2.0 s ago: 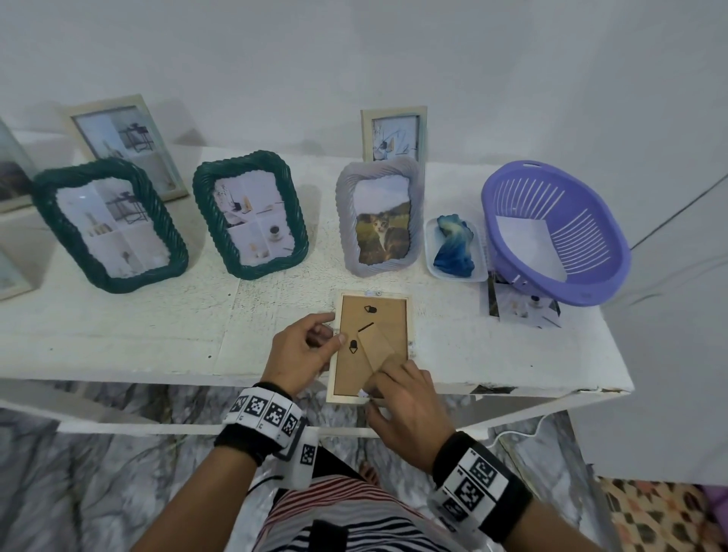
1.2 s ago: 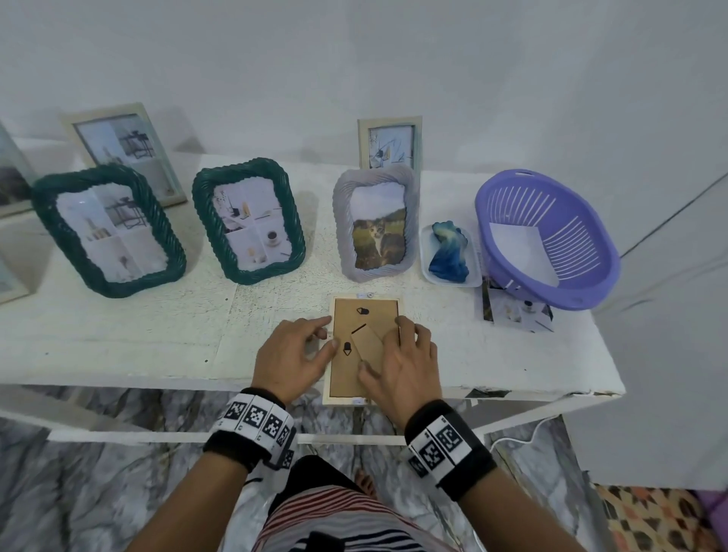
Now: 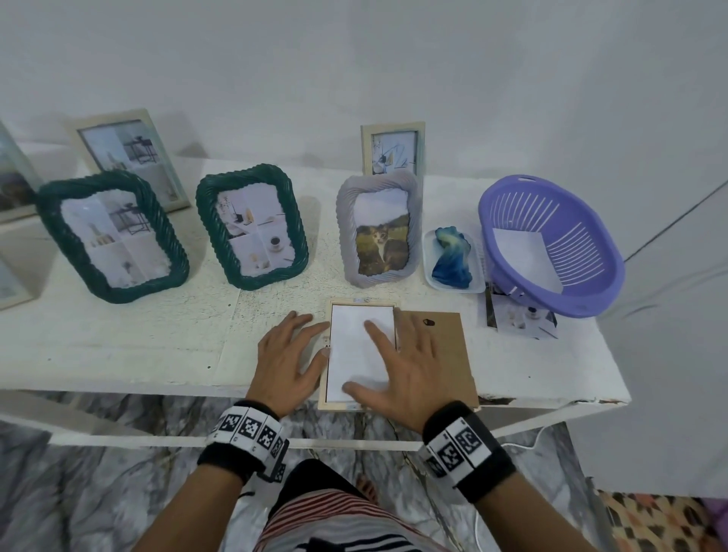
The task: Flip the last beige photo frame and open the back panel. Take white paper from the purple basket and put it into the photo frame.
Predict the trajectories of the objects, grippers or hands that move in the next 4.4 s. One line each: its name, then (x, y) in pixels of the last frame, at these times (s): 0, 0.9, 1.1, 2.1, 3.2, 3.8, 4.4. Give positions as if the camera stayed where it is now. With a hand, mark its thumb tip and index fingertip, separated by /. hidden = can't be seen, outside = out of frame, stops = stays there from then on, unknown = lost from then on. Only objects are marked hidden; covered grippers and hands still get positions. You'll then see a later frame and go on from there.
cat photo print: (359, 352) (357, 349) (359, 345) (406, 309) (514, 308) stops
purple plastic basket: (551, 245) (551, 245) (551, 245) (551, 245) (577, 234) (576, 237) (545, 247)
left hand: (325, 350)/(326, 326) (325, 348)/(327, 324) (332, 333)/(330, 312) (378, 309)/(402, 312) (502, 285)/(490, 286) (481, 256)/(486, 262) (503, 263)/(487, 251)
right hand: (345, 384)/(369, 325) (337, 381)/(366, 307) (336, 376)/(367, 299) (458, 312)/(464, 286) (567, 296)/(561, 282) (571, 260)/(562, 247) (511, 250)/(514, 224)

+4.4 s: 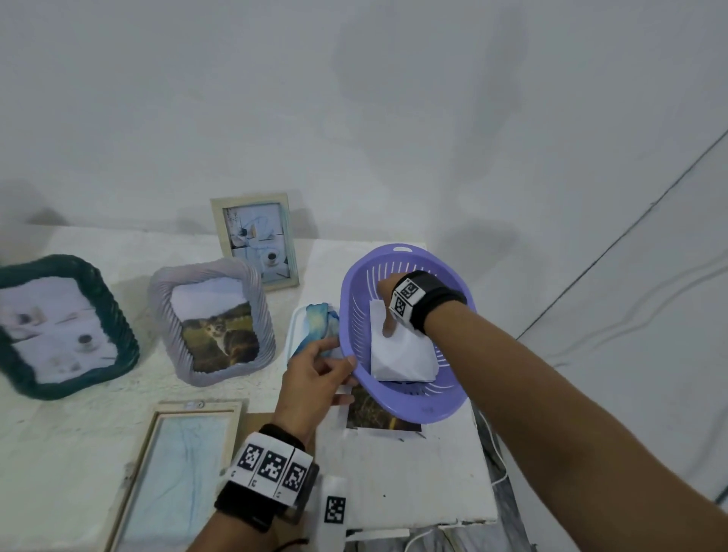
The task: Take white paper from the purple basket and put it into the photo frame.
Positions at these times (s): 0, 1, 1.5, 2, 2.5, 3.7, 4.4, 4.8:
brown back panel: (255, 426) (255, 426) (255, 426) (255, 426) (269, 469) (170, 482) stops
white paper with printed front: (402, 346) (285, 359) (189, 461) (167, 484) (175, 484) hidden hidden hidden
purple plastic basket: (407, 332) (437, 314) stops
left hand: (352, 357)/(343, 339) (251, 340)/(258, 324) (135, 433)/(141, 419) (112, 488)/(137, 448) (113, 488)/(137, 447) (112, 490)/(132, 459) (112, 488)/(132, 460) (119, 490)/(142, 461)
right hand: (386, 328)/(392, 297) (295, 298)/(285, 270) (228, 451)/(225, 421) (194, 476)/(219, 450) (244, 478)/(272, 452) (158, 495)/(191, 489) (207, 486)/(219, 472) (208, 478)/(221, 470)

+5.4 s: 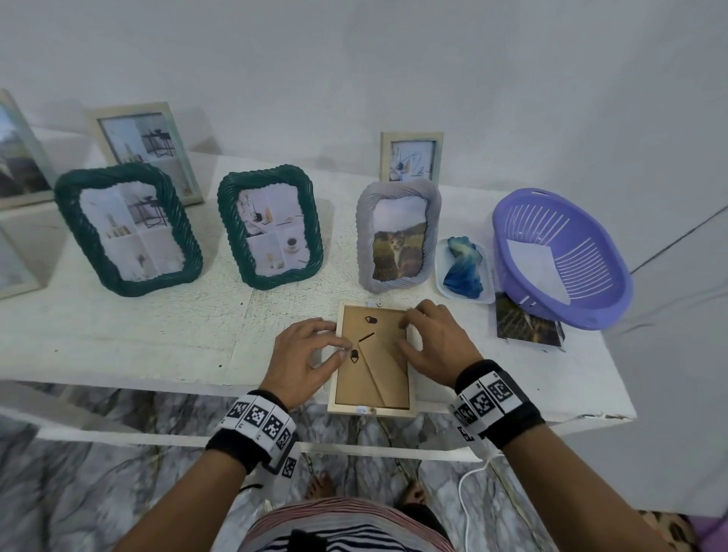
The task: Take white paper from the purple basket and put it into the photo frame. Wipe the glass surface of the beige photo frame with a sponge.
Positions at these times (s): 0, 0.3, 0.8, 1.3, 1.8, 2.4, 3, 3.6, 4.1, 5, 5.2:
beige photo frame: (373, 359) (373, 359) (374, 358) (372, 358) (372, 359) (372, 356) (428, 343) (447, 339) (400, 322) (368, 326) (365, 328)
white paper with printed front: hidden hidden hidden hidden hidden hidden hidden (437, 341) (390, 327) (364, 332) (363, 334)
blue-green sponge: (463, 267) (463, 267) (463, 267) (463, 267) (463, 267) (463, 267) (463, 267) (463, 267) (453, 254) (396, 299) (386, 303)
left hand: (344, 352)/(350, 345) (345, 352)/(344, 332) (345, 351)/(344, 333) (346, 352)/(343, 332) (345, 354)/(343, 333) (348, 347)/(350, 325) (377, 304)/(390, 299) (398, 314)/(397, 297) (346, 293)/(348, 270) (330, 295)/(331, 266) (333, 295)/(332, 263)
right hand: (397, 340)/(401, 326) (384, 316)/(370, 292) (394, 315)/(371, 311) (359, 413)/(375, 335) (356, 405)/(374, 341) (379, 375)/(381, 337) (439, 317)/(445, 296) (472, 325)/(468, 306) (455, 260)/(458, 240) (395, 311)/(399, 288) (385, 316)/(386, 312)

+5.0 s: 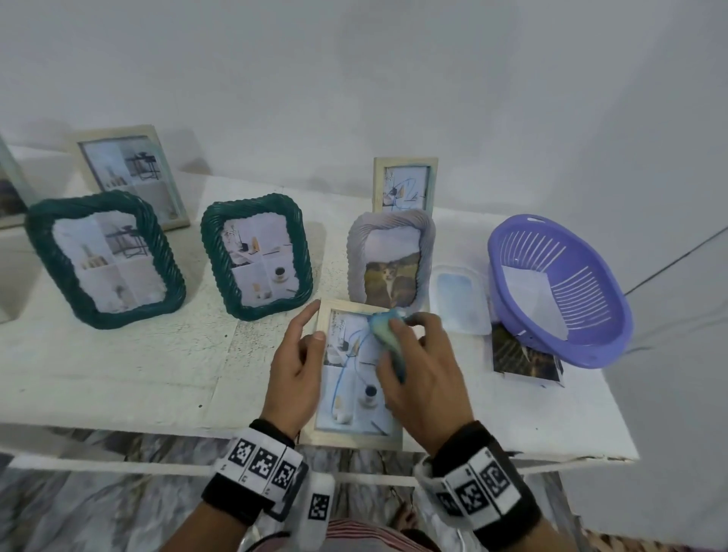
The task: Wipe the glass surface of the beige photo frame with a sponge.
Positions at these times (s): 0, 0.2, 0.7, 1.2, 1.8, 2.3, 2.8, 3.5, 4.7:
beige photo frame: (356, 373) (354, 377) (343, 374) (337, 367) (337, 362) (343, 358) (335, 351) (332, 344) (334, 342)
white paper with printed front: (354, 373) (352, 377) (341, 374) (335, 367) (337, 358) (343, 355) (335, 351) (332, 344) (334, 342)
blue-green sponge: (388, 335) (377, 337) (359, 332) (337, 352) (326, 398) (339, 383) (360, 374) (338, 364) (466, 274)
left hand: (317, 333)/(319, 301) (320, 334)/(321, 299) (310, 329)/(311, 294) (302, 325)/(303, 290) (301, 319)/(302, 287) (308, 315)/(306, 284) (299, 311)/(300, 280) (291, 305)/(295, 275) (290, 305)/(290, 272)
right hand: (387, 352)/(391, 327) (376, 355)/(378, 351) (369, 360)/(361, 345) (352, 384)/(339, 367) (340, 416)/(327, 402) (351, 394)/(337, 381) (373, 381)/(363, 380) (352, 376)/(345, 374) (472, 257)/(470, 245)

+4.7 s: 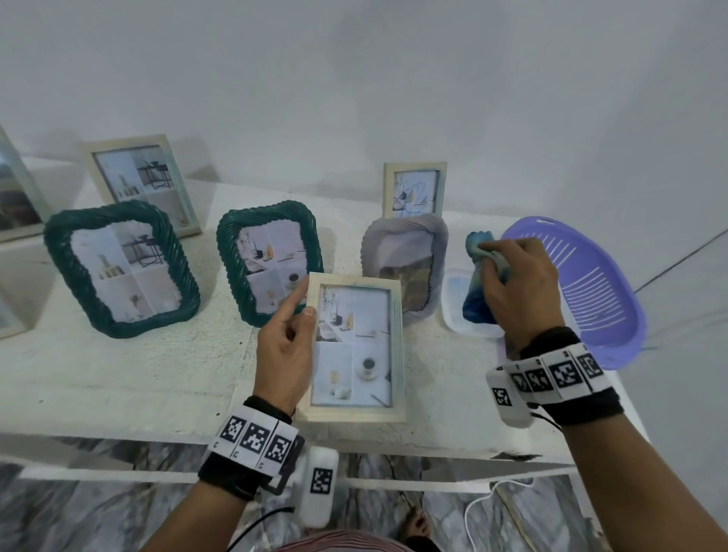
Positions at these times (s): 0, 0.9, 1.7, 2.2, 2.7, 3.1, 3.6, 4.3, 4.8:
beige photo frame: (351, 347) (355, 345) (355, 344) (379, 340) (436, 340) (404, 258) (308, 96) (291, 178) (292, 193)
white paper with printed front: (351, 347) (356, 344) hidden hidden (437, 340) (405, 257) (308, 96) (291, 177) (292, 192)
blue-green sponge: (481, 277) (460, 280) (471, 299) stops
left hand: (308, 311)/(307, 278) (309, 309)/(309, 278) (374, 311)/(387, 324) (395, 308)/(395, 319) (367, 267)/(406, 312) (324, 168)/(374, 235) (250, 24)/(283, 79) (259, 143)/(272, 167) (268, 153)/(271, 175)
right hand: (488, 261)/(485, 248) (461, 299)/(457, 282) (365, 360)/(366, 319) (414, 346)/(402, 344) (486, 302)/(442, 307) (466, 204)/(432, 224) (348, 54)/(343, 27) (315, 144)/(308, 136) (317, 161)/(312, 154)

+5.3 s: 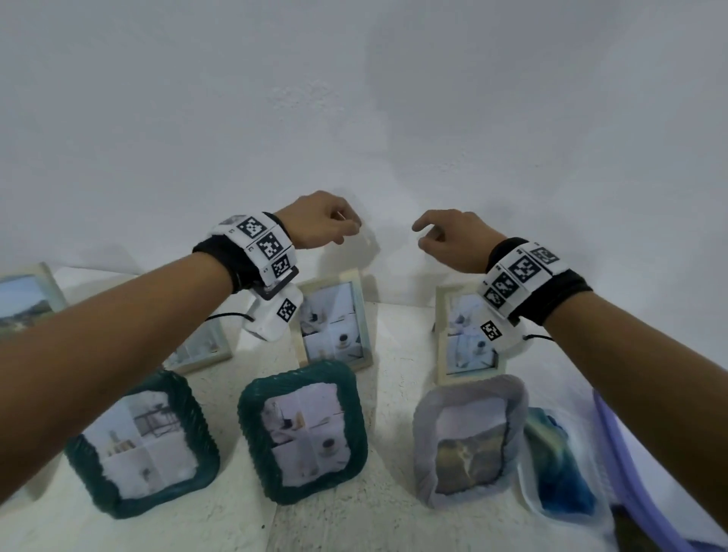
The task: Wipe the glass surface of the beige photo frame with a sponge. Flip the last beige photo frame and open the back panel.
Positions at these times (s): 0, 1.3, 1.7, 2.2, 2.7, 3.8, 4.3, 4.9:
beige photo frame with blue scribbles: (470, 335) (666, 504) outside outside outside outside outside outside
left hand: (360, 228)/(360, 230) (525, 322)/(517, 329) outside/(601, 544) outside/(485, 551) outside outside outside outside
right hand: (424, 240)/(416, 232) (658, 401)/(579, 377) outside/(566, 507) outside outside outside outside outside/(486, 520)

